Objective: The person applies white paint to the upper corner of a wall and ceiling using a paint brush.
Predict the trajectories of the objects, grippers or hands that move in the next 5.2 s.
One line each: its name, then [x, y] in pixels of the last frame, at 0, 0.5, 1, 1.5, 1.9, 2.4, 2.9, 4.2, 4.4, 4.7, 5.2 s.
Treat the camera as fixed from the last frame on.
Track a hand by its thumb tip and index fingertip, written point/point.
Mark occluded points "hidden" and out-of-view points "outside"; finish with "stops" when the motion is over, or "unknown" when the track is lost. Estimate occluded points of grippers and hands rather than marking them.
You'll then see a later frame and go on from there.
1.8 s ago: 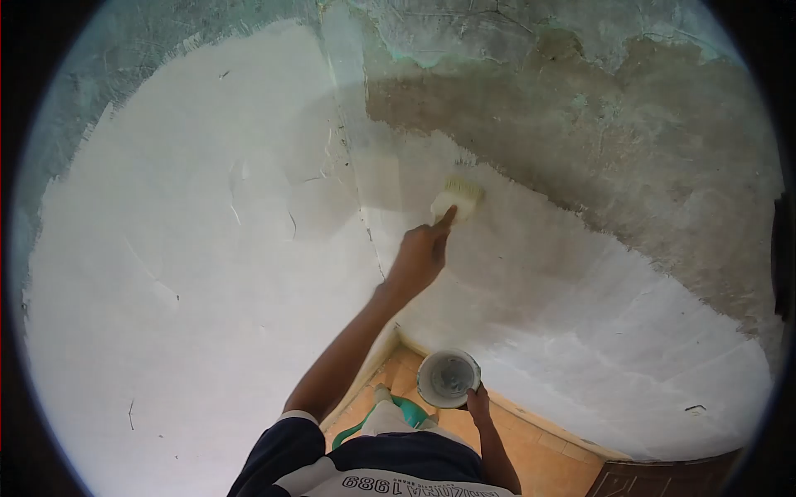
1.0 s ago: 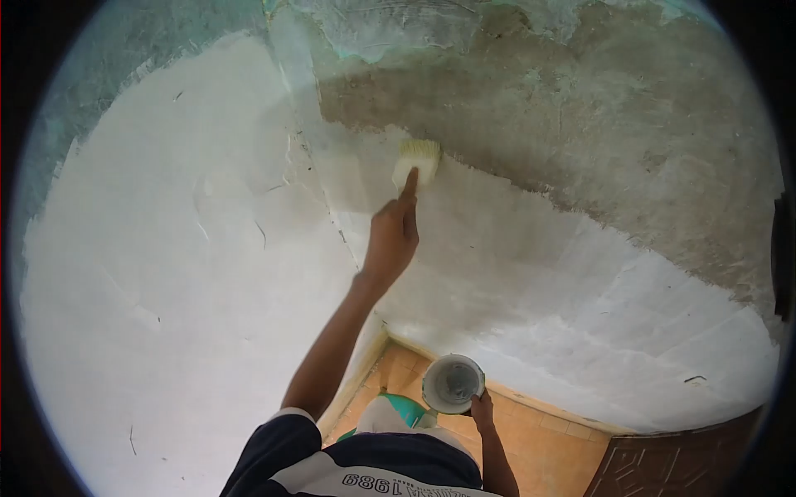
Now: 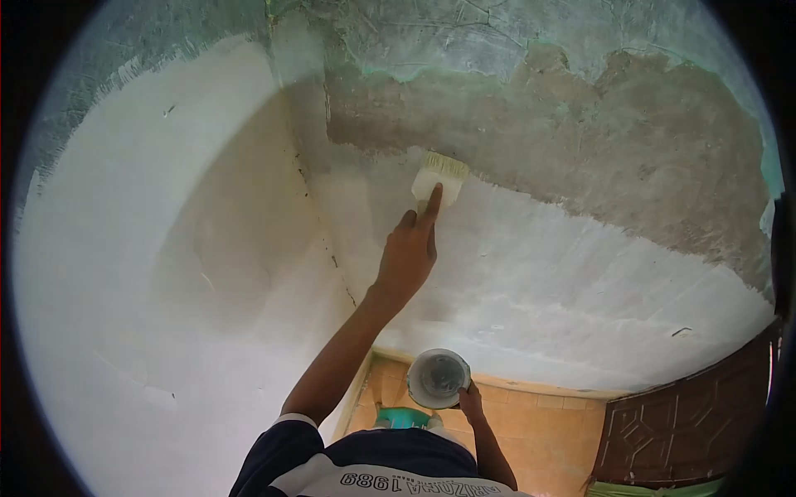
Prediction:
wide white paint brush: [440, 180] [444, 210] [435, 182] [429, 201] [428, 183] [423, 202] [417, 241] [406, 152] [412, 194] [408, 188] [388, 168]
small paint bucket: [438, 379] [440, 395] [441, 405] [434, 408] [431, 404] [444, 382] [445, 374] [446, 354] [446, 356] stops
left hand: [427, 229]/[436, 191] [426, 229]/[436, 210] [427, 228]/[433, 187] [420, 230]/[424, 199] [421, 231]/[424, 189] [415, 246]/[419, 209] [411, 262]/[416, 241] [398, 196]/[402, 155] [406, 226]/[411, 192] [393, 205]/[395, 178] [388, 213]/[380, 179]
right hand: [459, 388]/[462, 374] [458, 409]/[462, 396] [457, 420]/[462, 408] [449, 425]/[455, 414] [447, 420]/[451, 409] [450, 406]/[460, 392] [454, 396]/[462, 380] [462, 372]/[467, 354] [464, 373]/[469, 353] [466, 374]/[470, 354] [470, 372]/[471, 352]

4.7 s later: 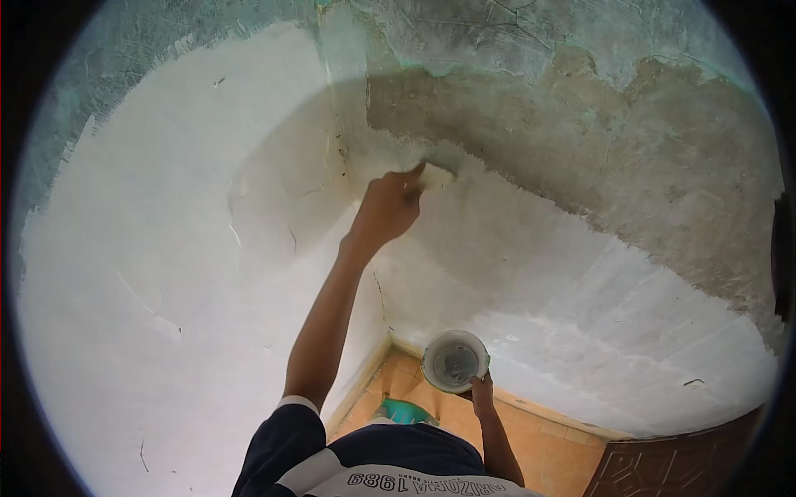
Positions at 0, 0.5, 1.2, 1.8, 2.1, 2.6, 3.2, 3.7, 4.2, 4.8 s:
wide white paint brush: [432, 178] [415, 156] [424, 195] [424, 147] [423, 182] [414, 128] [421, 196] [424, 154] [431, 164] [429, 168]
small paint bucket: [455, 362] [457, 362] [448, 358] [447, 357] [446, 355] [432, 353] [445, 357] [444, 358] [461, 353] [447, 358]
left hand: [414, 191]/[421, 167] [410, 199]/[407, 165] [409, 218]/[421, 197] [415, 189]/[419, 153] [414, 219]/[418, 187] [399, 175]/[408, 140] [410, 218]/[420, 195] [414, 195]/[417, 159] [429, 205]/[425, 167] [422, 204]/[427, 169]
right hand: [470, 378]/[479, 360] [474, 377]/[480, 358] [464, 374]/[471, 356] [459, 374]/[470, 359] [457, 374]/[468, 358] [444, 371]/[455, 355] [460, 374]/[468, 358] [460, 372]/[465, 357] [475, 369]/[483, 352] [463, 372]/[470, 355]

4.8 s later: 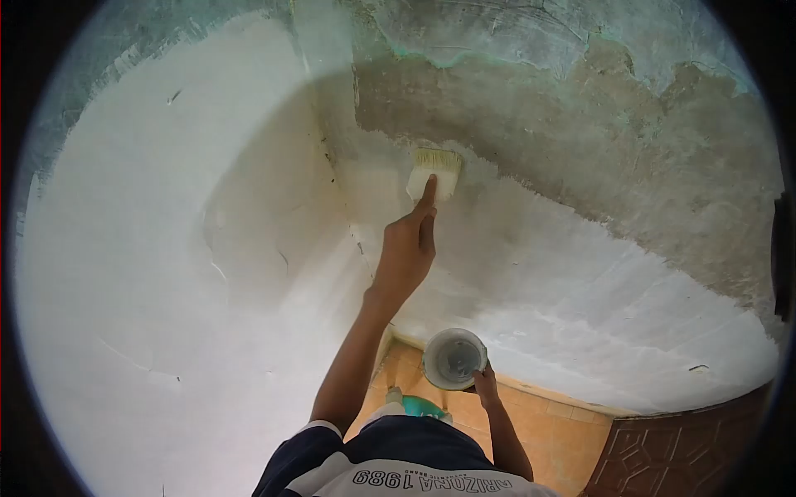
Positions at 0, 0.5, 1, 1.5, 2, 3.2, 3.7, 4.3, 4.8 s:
wide white paint brush: [434, 175] [425, 155] [429, 223] [415, 152] [451, 198] [502, 174] [507, 207] [500, 242] [503, 197]
small paint bucket: [455, 359] [450, 370] [453, 359] [451, 360] [455, 357] [469, 368] [476, 376] [478, 382] [486, 384]
left hand: [428, 218]/[432, 177] [414, 193]/[422, 155] [418, 253]/[426, 225] [403, 194]/[409, 159] [438, 236]/[448, 204] [482, 217]/[493, 180] [491, 234]/[495, 203] [483, 270]/[488, 247] [489, 235]/[494, 203]
right hand: [473, 373]/[478, 355] [467, 385]/[472, 366] [470, 375]/[477, 356] [469, 375]/[476, 358] [471, 372]/[478, 353] [485, 383]/[492, 364] [493, 389]/[500, 370] [497, 394]/[503, 374] [502, 397]/[509, 379]

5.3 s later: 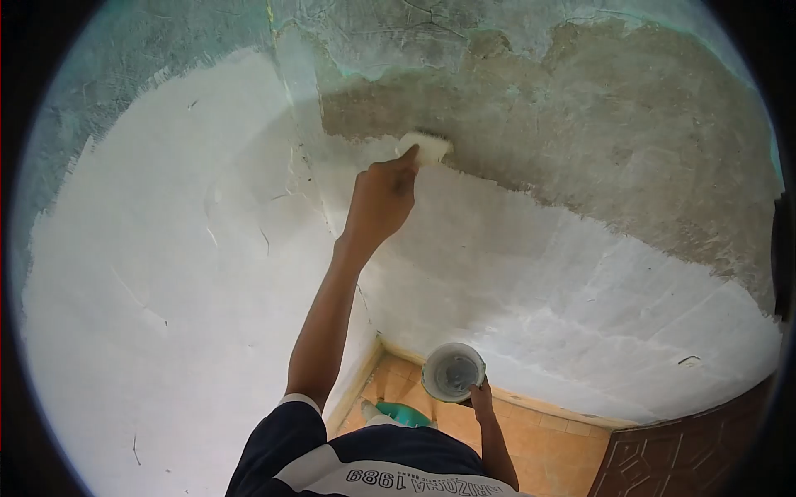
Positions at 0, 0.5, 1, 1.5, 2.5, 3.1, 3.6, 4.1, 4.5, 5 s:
wide white paint brush: [424, 150] [424, 219] [403, 137] [411, 203] [404, 334] [380, 348] [380, 348] [375, 359] [391, 346] [384, 345]
small paint bucket: [453, 373] [451, 378] [444, 373] [422, 367] [422, 355] [409, 359] [395, 351] [394, 350] [386, 355] [379, 348]
left hand: [412, 168]/[416, 148] [412, 241]/[416, 222] [393, 175]/[398, 153] [402, 224]/[418, 205] [388, 348]/[405, 335] [372, 331]/[385, 311] [373, 345]/[387, 315] [373, 352]/[379, 313] [365, 355]/[377, 317] [357, 351]/[367, 310]
right hand: [469, 386]/[475, 368] [469, 393]/[476, 374] [459, 389]/[467, 372] [435, 386]/[446, 370] [432, 380]/[447, 366] [425, 379]/[440, 365] [421, 355]/[440, 344] [378, 375]/[384, 367] [397, 373]/[399, 362] [383, 363]/[387, 361]

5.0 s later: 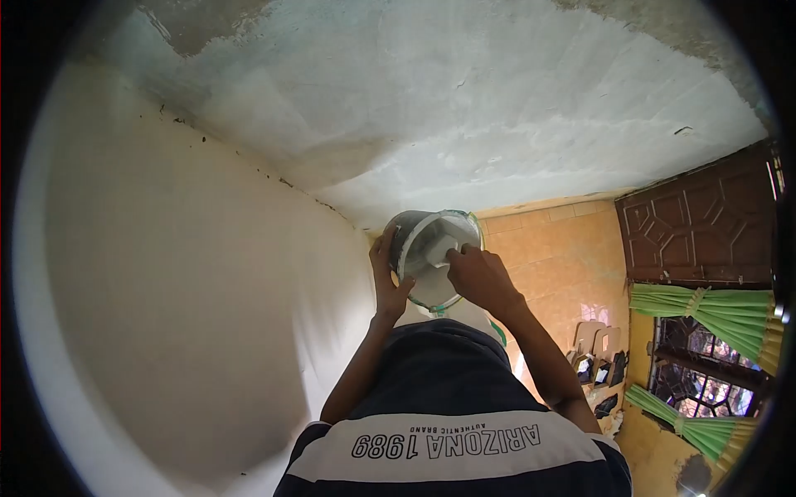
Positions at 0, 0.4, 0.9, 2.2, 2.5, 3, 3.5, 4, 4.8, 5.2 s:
wide white paint brush: [443, 252] [435, 264] [444, 245] [421, 6] outside [436, 7] outside outside outside outside
small paint bucket: [437, 258] [429, 255] [415, 246] [383, 306] [376, 295] [356, 281] stops
left hand: [417, 280]/[389, 228] [407, 275]/[385, 222] [387, 256]/[372, 225] [387, 237]/[400, 253] [369, 236]/[381, 236] [341, 237]/[350, 226] [345, 231]/[356, 223] [345, 230]/[358, 224] [341, 221]/[356, 214] [347, 225]/[363, 217]
right hand: [452, 271]/[452, 265] [452, 274]/[447, 270] [471, 263]/[462, 245] [438, 71]/[437, 25] [450, 20]/outside [465, 64]/[456, 35] [469, 55]/[467, 23] [490, 29]/outside [484, 47]/[480, 18] [480, 8]/outside

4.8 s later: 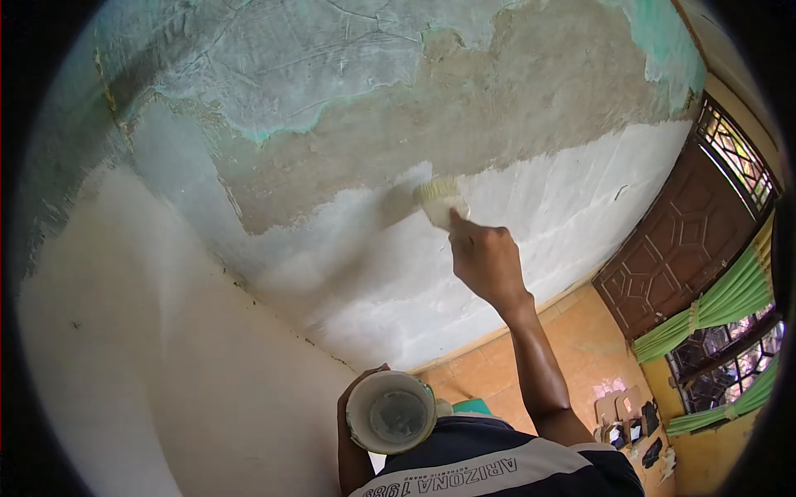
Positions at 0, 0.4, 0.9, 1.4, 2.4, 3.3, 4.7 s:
wide white paint brush: [444, 204] [436, 177] [420, 214] [438, 232] [445, 165] [436, 213] [436, 206]
small paint bucket: [391, 411] [393, 408] [393, 409] [402, 407] [415, 406] [414, 402] [410, 399]
left hand: [373, 367]/[382, 360] [379, 369]/[388, 362] [376, 370]/[386, 362] [387, 375]/[399, 365] [424, 357]/[429, 365] [411, 354]/[419, 360] [410, 351]/[416, 360]
right hand: [459, 233]/[453, 212] [457, 219]/[448, 192] [440, 245]/[430, 225] [458, 256]/[453, 249] [460, 212]/[458, 181] [450, 242]/[447, 227] [453, 235]/[447, 218]

